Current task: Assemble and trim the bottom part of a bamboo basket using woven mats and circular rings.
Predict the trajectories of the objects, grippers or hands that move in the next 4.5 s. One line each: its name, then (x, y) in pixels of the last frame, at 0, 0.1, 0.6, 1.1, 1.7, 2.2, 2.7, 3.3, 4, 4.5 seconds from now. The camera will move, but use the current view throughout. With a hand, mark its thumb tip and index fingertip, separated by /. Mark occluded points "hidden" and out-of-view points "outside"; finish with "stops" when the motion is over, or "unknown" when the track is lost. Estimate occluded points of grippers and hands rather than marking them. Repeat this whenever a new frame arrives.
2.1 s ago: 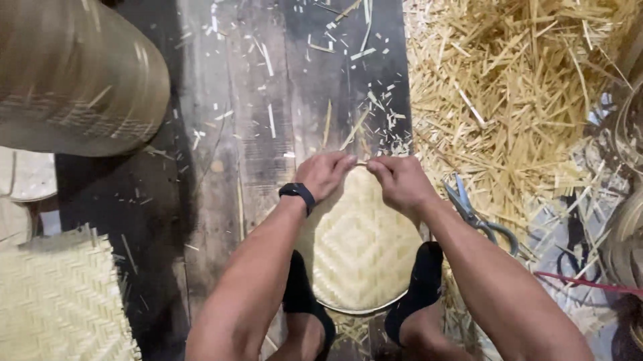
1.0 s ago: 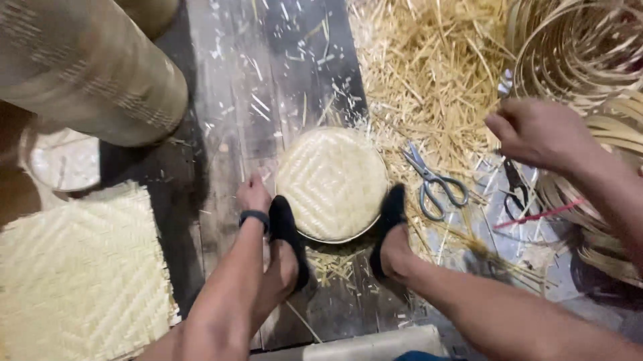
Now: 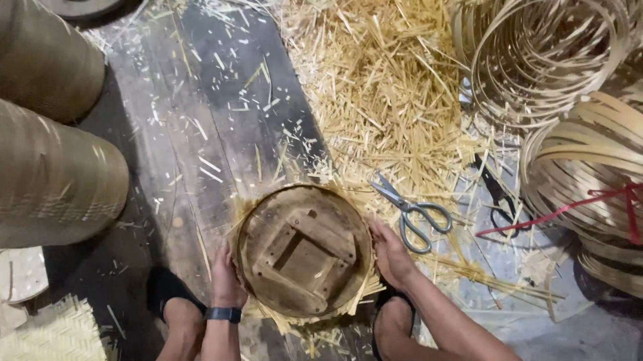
gray-blue metal scissors: (408, 210) (408, 210) (392, 208) (376, 226) (362, 211) (366, 211) (361, 211) (361, 214) (349, 210) (343, 208)
left hand: (223, 239)/(239, 231) (221, 236)/(226, 236) (329, 235)/(277, 218) (327, 266)/(312, 219) (320, 276)/(312, 230) (335, 275)/(308, 229) (330, 277)/(304, 237) (298, 285)/(310, 254) (330, 267)/(297, 230) (321, 293)/(309, 239)
right hand: (382, 220)/(366, 215) (385, 218)/(382, 214) (410, 239)/(415, 216) (374, 242)/(386, 221) (368, 217)/(377, 203) (375, 219)/(383, 207) (366, 225)/(379, 206) (373, 222)/(381, 213) (355, 223)/(369, 202) (359, 213)/(369, 205)

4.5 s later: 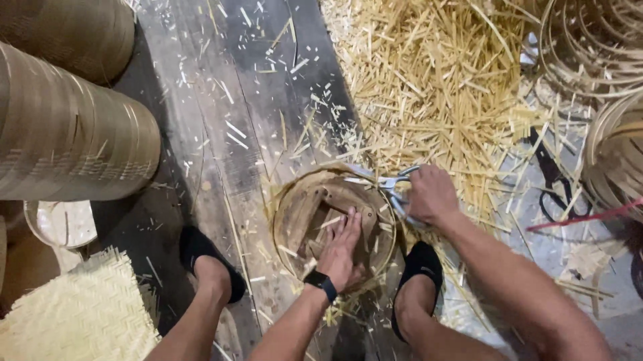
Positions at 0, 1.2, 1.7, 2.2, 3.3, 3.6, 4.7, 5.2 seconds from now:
round woven bamboo basket bottom: (334, 230) (331, 233) (335, 228) (337, 238) (347, 244) (347, 244) (337, 228) (333, 217)
gray-blue metal scissors: (390, 186) (389, 188) (391, 184) (403, 197) (461, 189) stops
thin bamboo ring: hidden hidden hidden hidden (348, 243) (340, 240) (339, 227) (335, 216)
left hand: (360, 269)/(352, 214) (361, 261)/(348, 221) (345, 261)/(352, 230) (336, 269)/(353, 245) (366, 181)/(359, 177) (361, 179)/(350, 176) (296, 267)/(294, 267) (319, 269)/(319, 270)
right hand: (407, 192)/(420, 185) (391, 199)/(413, 183) (405, 195)/(416, 180) (415, 208)/(423, 191) (398, 234)/(405, 231) (398, 225)/(403, 229) (395, 240)/(399, 233) (383, 234)/(391, 237)

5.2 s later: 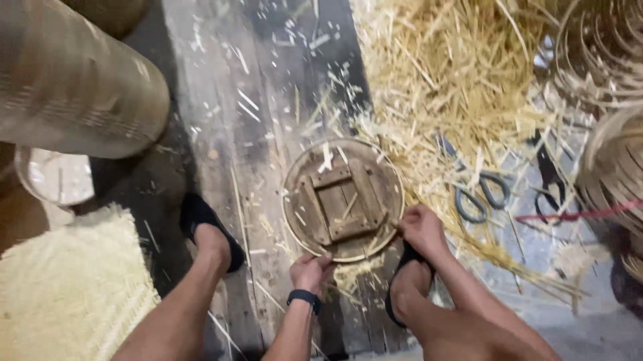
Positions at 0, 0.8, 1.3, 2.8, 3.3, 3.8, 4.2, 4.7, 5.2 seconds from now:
round woven bamboo basket bottom: (344, 200) (339, 235) (210, 16) stops
round wooden mold: (342, 202) (360, 202) (381, 190) (308, 197) (308, 197) (308, 197) (308, 197) hidden hidden
square woven bamboo mat: (72, 291) (72, 291) (72, 291) (72, 291) (340, 194) (343, 195) (385, 207) (352, 195) (343, 190)
left hand: (322, 250)/(322, 251) (330, 276)/(333, 278) (243, 171)/(203, 148) (226, 211)/(221, 199) (290, 218)/(272, 200) (277, 212)/(266, 208) (356, 266)/(355, 257) (283, 209)/(275, 207) (289, 201)/(272, 199)
right hand: (390, 222)/(397, 226) (392, 221)/(373, 190) (429, 200)/(402, 181) (410, 194)/(405, 184) (389, 203)/(397, 205) (332, 231)/(332, 199) (340, 230)/(338, 201) (337, 233)/(333, 200) (466, 182)/(480, 166)

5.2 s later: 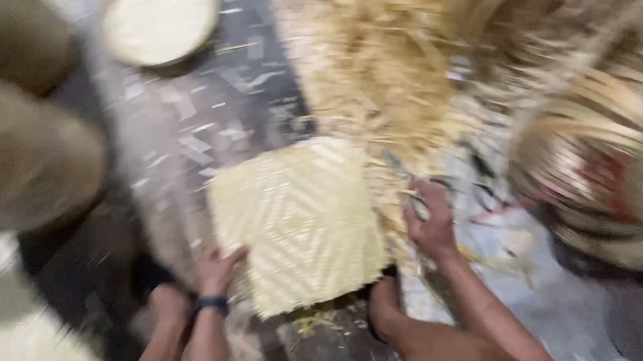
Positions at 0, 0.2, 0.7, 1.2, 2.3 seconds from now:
square woven bamboo mat: (296, 226) (293, 218) (287, 209) (307, 216) (309, 223)
left hand: (244, 250)/(225, 251) (246, 243)/(222, 244) (243, 237)/(232, 239) (262, 235)/(224, 213) (344, 266)/(328, 217)
right hand: (407, 202)/(415, 187) (623, 211)/outside outside (550, 166)/(570, 145) (513, 76)/(515, 81)

